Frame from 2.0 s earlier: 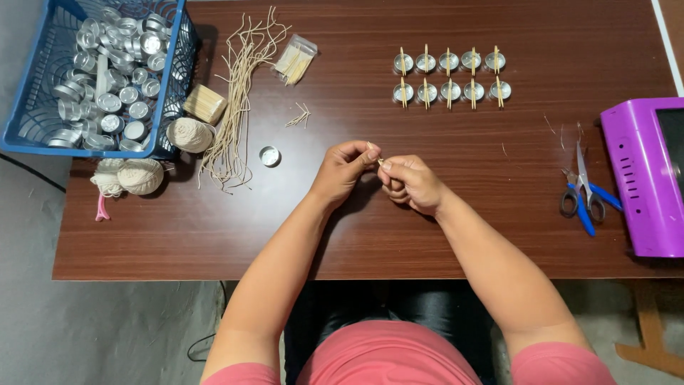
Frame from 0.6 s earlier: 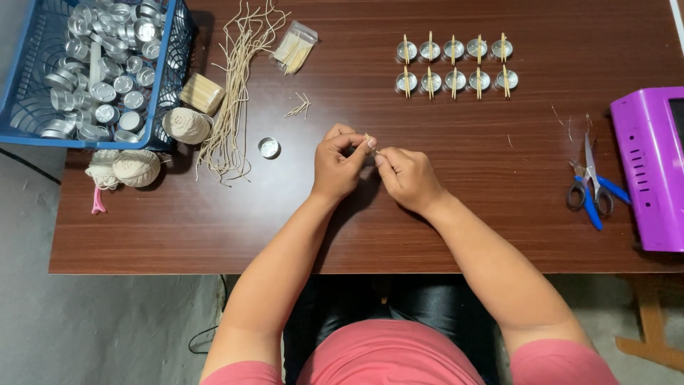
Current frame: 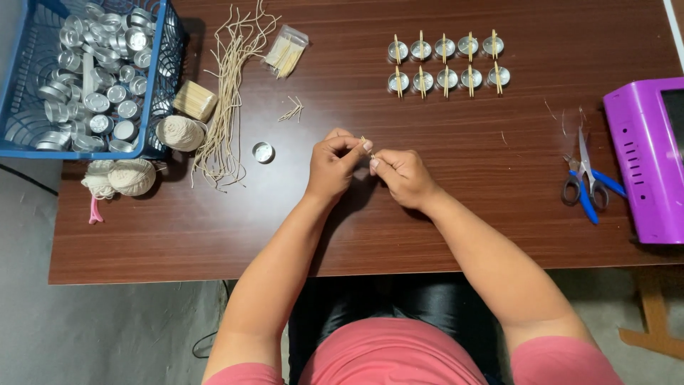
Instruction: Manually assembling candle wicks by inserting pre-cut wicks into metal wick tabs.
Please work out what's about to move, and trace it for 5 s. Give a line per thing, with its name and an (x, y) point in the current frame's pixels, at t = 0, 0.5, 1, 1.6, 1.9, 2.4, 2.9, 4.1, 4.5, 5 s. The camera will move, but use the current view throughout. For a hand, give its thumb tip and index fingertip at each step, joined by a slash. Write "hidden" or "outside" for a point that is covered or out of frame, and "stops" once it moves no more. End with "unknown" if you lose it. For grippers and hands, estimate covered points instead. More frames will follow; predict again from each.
pair of wooden toothpicks with short wick: (370, 153) (389, 129) (380, 137) (374, 140) (382, 146) (386, 153) (388, 151) (387, 151) (386, 151) (388, 145)
left hand: (371, 144)/(368, 143) (380, 144)/(388, 144) (378, 144)/(386, 138) (376, 142)/(379, 149) (382, 150)/(386, 155) (386, 157)/(389, 162) (384, 152)/(388, 154) (385, 154)/(388, 157) (385, 153)/(388, 155) (386, 149)/(390, 151)
right hand: (374, 160)/(371, 173) (393, 140)/(383, 154) (382, 148)/(374, 162) (374, 154)/(382, 172) (391, 142)/(382, 134) (389, 145)/(381, 141) (389, 142)/(385, 141) (390, 140)/(386, 141) (389, 139)/(385, 140) (392, 134)/(386, 133)

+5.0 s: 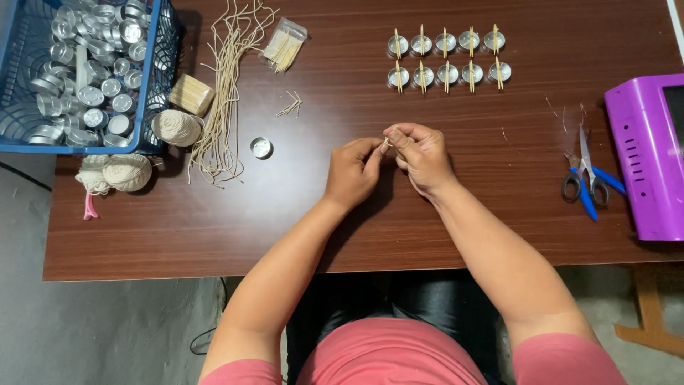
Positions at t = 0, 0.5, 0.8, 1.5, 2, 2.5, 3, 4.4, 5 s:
left hand: (384, 146)/(389, 148) (378, 146)/(384, 150) (383, 150)/(388, 155) (382, 152)/(386, 157) (383, 155)/(388, 161) (383, 153)/(387, 160) (383, 151)/(387, 158) (381, 157)/(385, 162) (378, 156)/(376, 137)
right hand: (391, 131)/(385, 130) (410, 134)/(398, 131) (401, 129)/(396, 123) (396, 150)/(385, 143) (382, 150)/(384, 146) (382, 158)/(380, 146) (382, 155)/(382, 144) (384, 155)/(385, 147) (385, 148)/(387, 146)

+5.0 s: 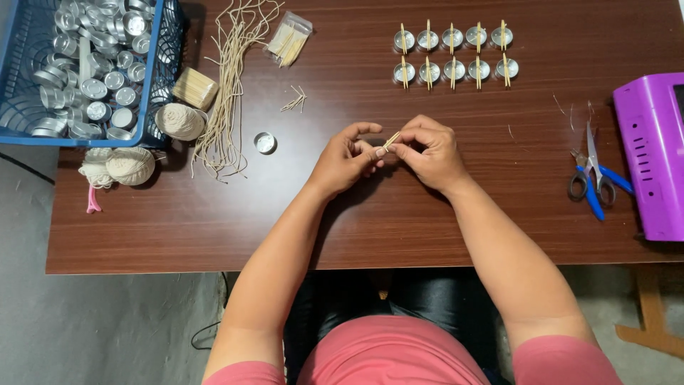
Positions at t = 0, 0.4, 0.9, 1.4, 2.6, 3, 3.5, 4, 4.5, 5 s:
pair of wooden toothpicks with short wick: (388, 144) (388, 146) (387, 144) (386, 142) (394, 161) (398, 156) (384, 137) (387, 150) (400, 158) (408, 162)
left hand: (382, 153)/(381, 133) (382, 155)/(388, 145) (383, 152)/(385, 144) (383, 148)/(383, 140) (390, 162)/(393, 160) (389, 158)/(392, 156) (380, 140)/(382, 135) (384, 148)/(387, 145) (389, 158)/(395, 159) (397, 171)/(405, 165)
right hand: (390, 145)/(392, 143) (387, 150)/(389, 148) (388, 147)/(391, 147) (386, 145)/(390, 143) (399, 156)/(395, 157) (399, 150)/(397, 154) (390, 140)/(385, 138) (393, 143)/(391, 144) (402, 153)/(400, 155) (405, 155)/(403, 155)

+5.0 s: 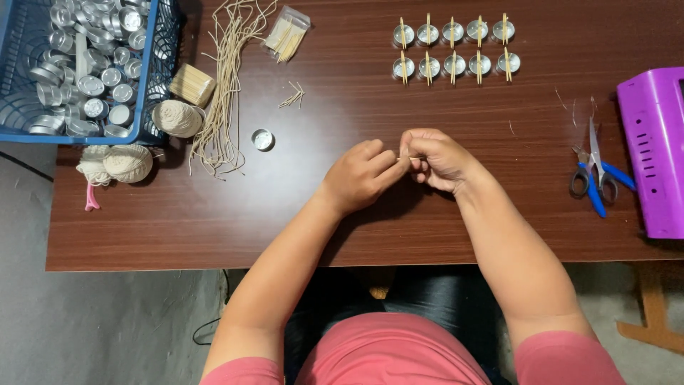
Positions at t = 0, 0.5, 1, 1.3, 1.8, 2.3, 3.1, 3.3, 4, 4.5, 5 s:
pair of wooden toothpicks with short wick: (409, 159) (397, 142) (399, 141) (391, 143) (396, 139) (394, 139) (390, 137) stops
left hand: (398, 169)/(406, 162) (381, 142)/(391, 145) (381, 147)/(393, 146) (384, 152)/(397, 147) (379, 145)/(392, 144) (380, 144)/(384, 143) (385, 141)/(380, 136) (385, 139)/(381, 136) (386, 141)/(389, 136) (383, 138)/(388, 135) (385, 144)/(385, 142)
right hand: (407, 153)/(404, 152) (405, 139)/(397, 127) (399, 142)/(397, 144) (401, 139)/(395, 145) (399, 136)/(395, 138) (392, 142)/(393, 137) (382, 145)/(380, 137) (384, 140)/(383, 139) (389, 138)/(392, 136) (389, 134)/(392, 133) (388, 138)/(390, 139)

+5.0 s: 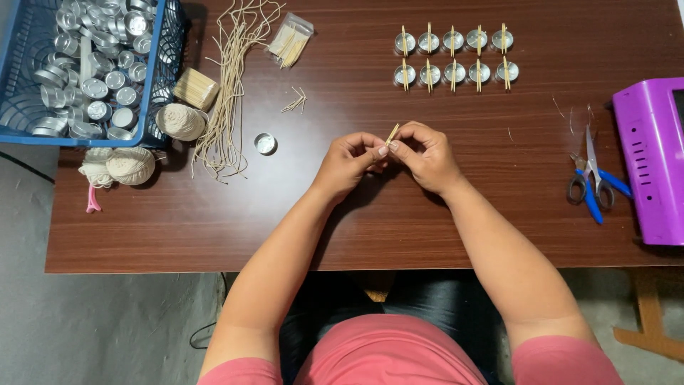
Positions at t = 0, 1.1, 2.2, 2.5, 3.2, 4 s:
left hand: (386, 149)/(385, 146) (390, 150)/(390, 147) (377, 136)/(379, 133) (379, 140)/(378, 134) (374, 133)/(373, 130) (277, 150)/(267, 132)
right hand: (389, 142)/(391, 144) (391, 143)/(392, 145) (399, 130)/(397, 126) (397, 129)/(397, 127) (399, 132)/(397, 131) (400, 128)/(400, 133)

